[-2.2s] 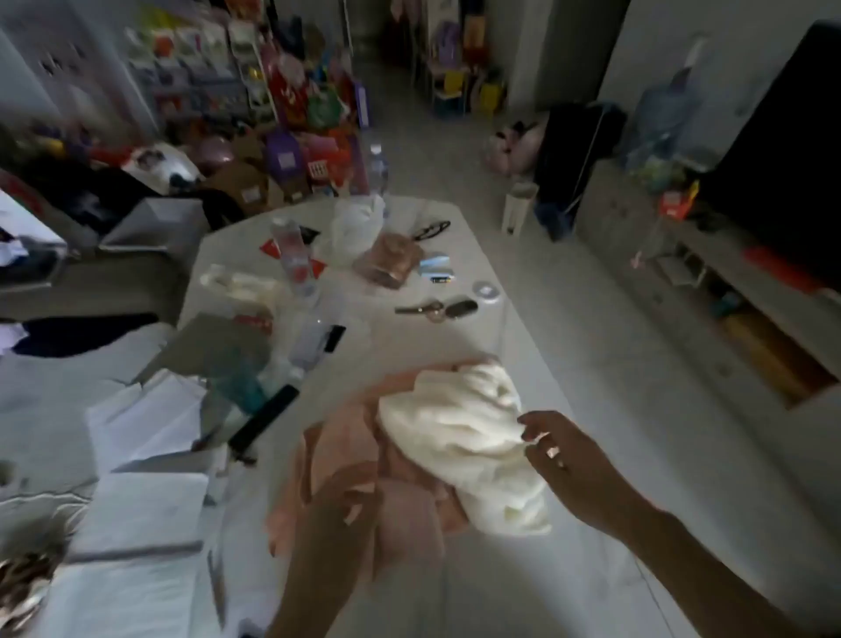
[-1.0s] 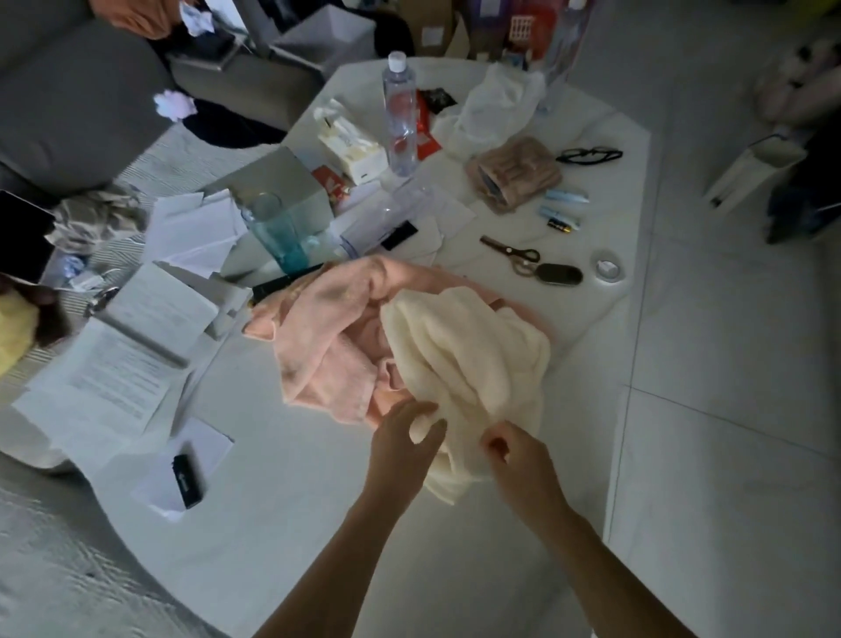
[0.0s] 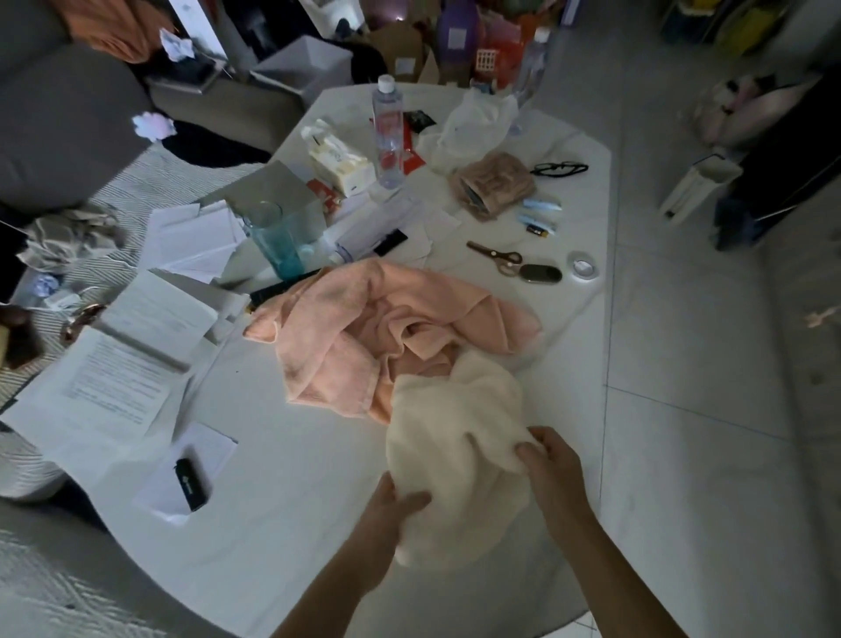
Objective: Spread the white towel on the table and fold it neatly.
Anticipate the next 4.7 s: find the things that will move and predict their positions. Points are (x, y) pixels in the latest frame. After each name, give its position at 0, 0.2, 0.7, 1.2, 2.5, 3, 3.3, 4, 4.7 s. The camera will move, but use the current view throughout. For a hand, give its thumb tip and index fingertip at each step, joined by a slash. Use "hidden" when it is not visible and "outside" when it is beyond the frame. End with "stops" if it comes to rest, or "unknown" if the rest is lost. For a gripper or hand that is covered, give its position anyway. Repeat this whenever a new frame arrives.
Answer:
white towel: (457, 454) (471, 454) (495, 529) (523, 511) (497, 511) (470, 539) (458, 549) (470, 513) (464, 528)
left hand: (434, 502)/(430, 471) (412, 472)/(415, 452) (452, 548)/(430, 550) (448, 534)/(402, 538) (489, 595)/(479, 577) (353, 583)/(347, 581) (428, 632)/(428, 622) (430, 546)/(402, 551) (445, 604)/(428, 592)
right hand: (515, 446)/(512, 439) (588, 472)/(578, 468) (512, 465)/(525, 432) (591, 451)/(595, 423) (534, 534)/(542, 534) (575, 550)/(570, 543) (526, 493)/(522, 502) (571, 421)/(547, 428) (565, 476)/(551, 475)

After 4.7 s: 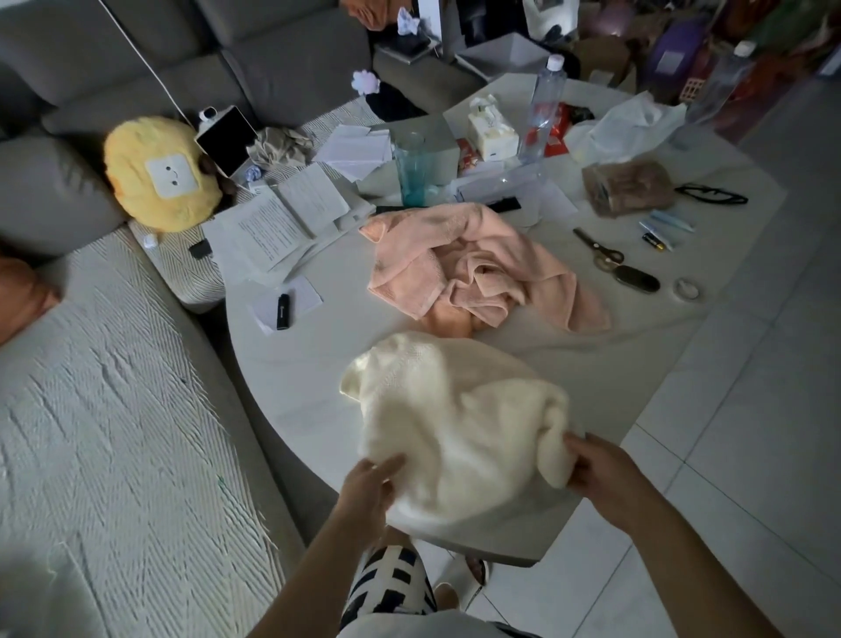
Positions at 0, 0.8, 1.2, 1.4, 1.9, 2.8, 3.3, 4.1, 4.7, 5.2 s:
white towel: (453, 424) (439, 384) (442, 401) (448, 386) (462, 362) (441, 500) (447, 486) (451, 423) (439, 437) (436, 435)
left hand: (411, 462)/(404, 459) (348, 408)/(350, 397) (312, 387)/(302, 371) (284, 310)/(289, 295) (259, 274)/(259, 240) (322, 500)/(332, 487) (343, 432)/(339, 424) (363, 377)/(351, 369) (374, 331)/(369, 335) (388, 338)/(389, 340)
right hand: (562, 434)/(551, 432) (580, 402)/(561, 402) (591, 369)/(575, 376) (611, 338)/(593, 331) (736, 315)/(697, 291) (573, 555)/(566, 570) (548, 459)/(554, 465) (550, 411)/(559, 415) (557, 439)/(559, 439) (556, 411)/(558, 424)

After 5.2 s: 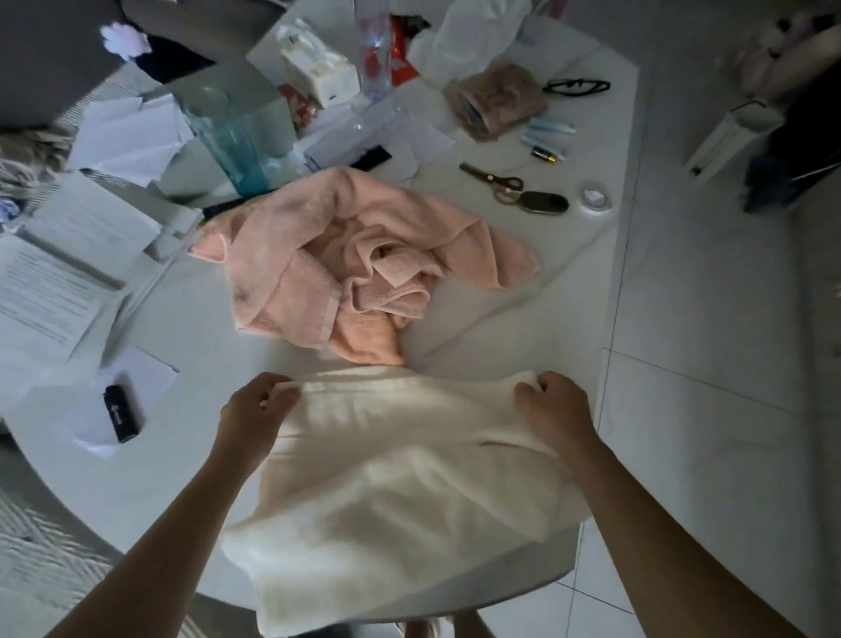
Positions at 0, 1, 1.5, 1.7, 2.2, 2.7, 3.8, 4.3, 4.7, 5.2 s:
white towel: (407, 487) (401, 465) (392, 468) (395, 472) (430, 543) (431, 531) (429, 506) (420, 500) (415, 493) (420, 498)
left hand: (294, 389)/(297, 390) (251, 377)/(254, 375) (227, 476)/(212, 493) (247, 515)/(235, 504) outside outside (270, 542)/(261, 538) (257, 427)/(258, 432) (245, 401)/(249, 407) (271, 496)/(247, 485)
right hand: (527, 390)/(535, 405) (518, 338)/(525, 359) (502, 442)/(539, 429) (506, 461)/(515, 440) (621, 591)/(607, 568) (608, 586)/(596, 586) (547, 434)/(549, 429) (513, 344)/(516, 351) (518, 341)/(519, 349) (546, 433)/(558, 416)

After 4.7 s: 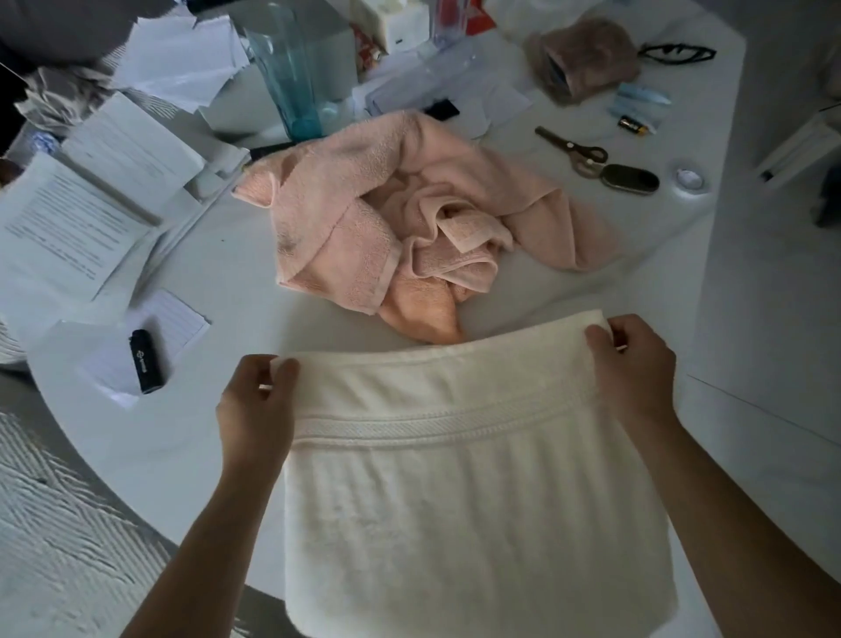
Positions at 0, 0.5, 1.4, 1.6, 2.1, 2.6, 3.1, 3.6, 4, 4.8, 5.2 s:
white towel: (467, 489) (468, 493) (467, 492) (463, 473) (484, 556) (509, 582) (466, 459) (457, 443) stops
left hand: (282, 363)/(286, 370) (303, 472)/(278, 457) outside outside/(331, 622) outside outside (267, 420)/(275, 449) (272, 389)/(274, 394) (372, 436)/(360, 375) (339, 460)/(307, 402) (369, 483)/(345, 420)
right hand: (596, 331)/(595, 339) (618, 440)/(636, 422) outside outside/(661, 636) outside (797, 623)/(784, 603) (631, 362)/(631, 368) (585, 336)/(596, 355) (354, 455)/(354, 385) (518, 404)/(544, 345) (474, 451)/(483, 384)

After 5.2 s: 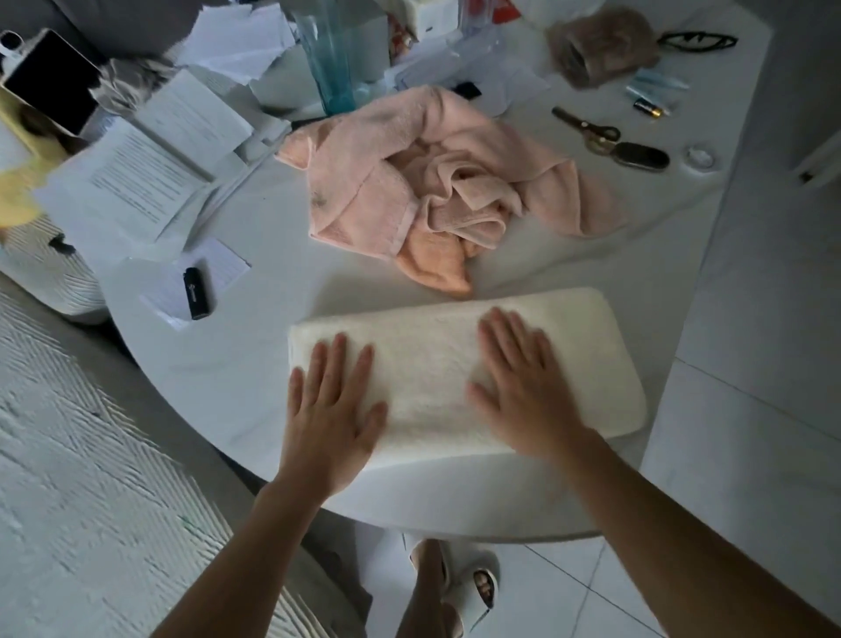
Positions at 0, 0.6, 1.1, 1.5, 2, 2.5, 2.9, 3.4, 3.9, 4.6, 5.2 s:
white towel: (457, 378) (472, 379) (499, 416) (501, 424) (508, 449) (543, 391) (535, 395) (545, 387) (549, 381) (547, 386) (543, 377)
left hand: (379, 403)/(361, 349) (353, 346)/(341, 318) (389, 460)/(389, 405) (413, 494)/(400, 463) (372, 479)/(416, 469) (534, 302)/(510, 327) (533, 343)/(552, 312) (568, 309)/(560, 307) (559, 302)/(567, 289) (541, 344)/(560, 310) (497, 308)/(494, 337)
right hand: (474, 386)/(486, 330) (333, 492)/(354, 417) (480, 568)/(487, 525) (434, 625)/(454, 528) (537, 577)/(533, 537) (633, 376)/(644, 350) (616, 383)/(640, 358) (646, 360)/(638, 368) (649, 361)/(678, 347) (584, 387)/(647, 373) (600, 367)/(590, 381)

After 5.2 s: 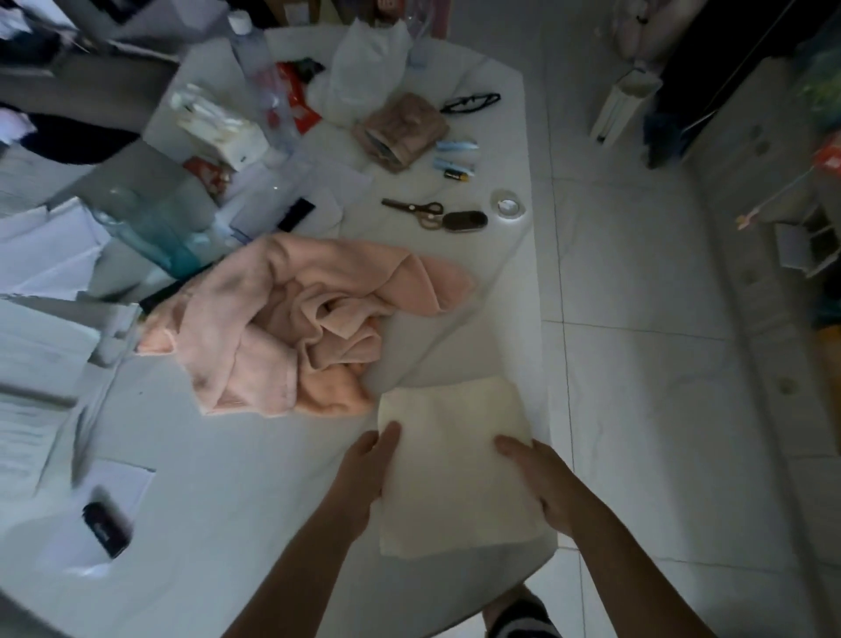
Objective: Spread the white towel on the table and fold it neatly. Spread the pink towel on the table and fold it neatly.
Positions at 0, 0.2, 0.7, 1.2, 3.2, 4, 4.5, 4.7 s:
white towel: (455, 466) (479, 395) (488, 286) (497, 281) stops
pink towel: (296, 316) (296, 316) (296, 316) (306, 303) (423, 514) (426, 513) (376, 439) (376, 456)
left hand: (397, 424)/(406, 443) (425, 371)/(425, 372) (442, 293)/(429, 282) (299, 322)/(288, 322) (406, 580)/(410, 562) (312, 603)/(325, 612) outside outside
right hand: (492, 438)/(492, 444) (519, 370)/(521, 378) (519, 258)/(526, 271) (427, 330)/(418, 305) (435, 497)/(429, 509) (504, 433)/(495, 457) (546, 213)/(525, 227) (572, 279)/(587, 305)

